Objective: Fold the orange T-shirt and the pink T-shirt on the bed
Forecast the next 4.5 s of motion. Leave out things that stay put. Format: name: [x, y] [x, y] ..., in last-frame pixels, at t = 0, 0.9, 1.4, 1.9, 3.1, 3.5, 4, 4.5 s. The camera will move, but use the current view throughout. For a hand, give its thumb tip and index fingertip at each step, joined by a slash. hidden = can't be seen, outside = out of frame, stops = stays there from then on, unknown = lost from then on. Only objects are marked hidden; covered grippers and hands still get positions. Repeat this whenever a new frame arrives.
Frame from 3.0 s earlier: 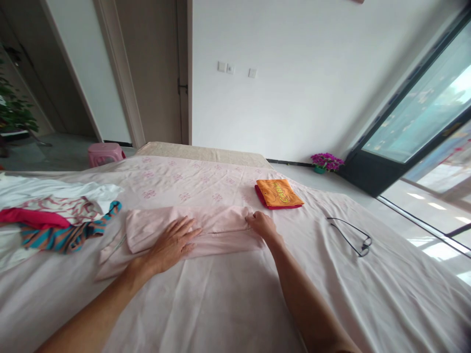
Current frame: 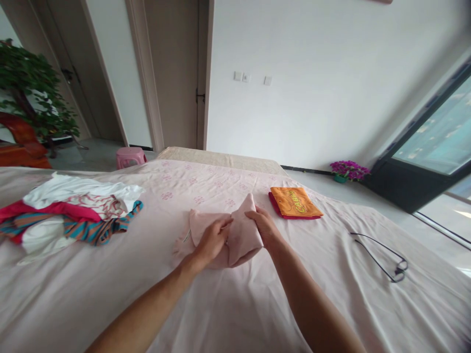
pink T-shirt: [224, 235] [199, 237] [196, 239] [201, 239] [198, 236] [200, 238] [205, 239] [205, 240]
left hand: [232, 225]/[236, 220] [190, 229]/[188, 217] [178, 234]/[183, 220] [198, 226]/[199, 214] [168, 261]/[176, 261] [181, 257]/[182, 258] [202, 235]/[201, 222] [198, 241]/[194, 225]
right hand: [245, 213]/[244, 212] [200, 245]/[203, 223] [205, 232]/[203, 219] [204, 225]/[207, 213] [209, 259]/[202, 255] [222, 250]/[212, 245] [207, 235]/[212, 219] [216, 233]/[223, 218]

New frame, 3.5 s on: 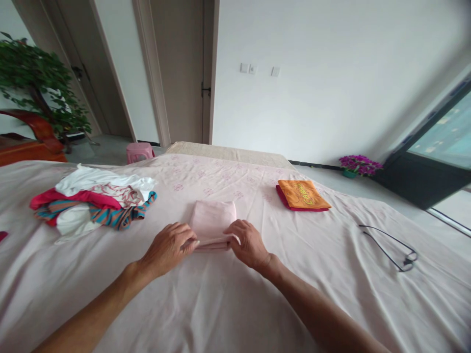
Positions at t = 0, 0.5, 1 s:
left hand: [196, 241]/[197, 242] [213, 223]/[212, 211] [211, 228]/[206, 214]
right hand: [233, 237]/[224, 232] [219, 223]/[222, 209] [228, 222]/[233, 208]

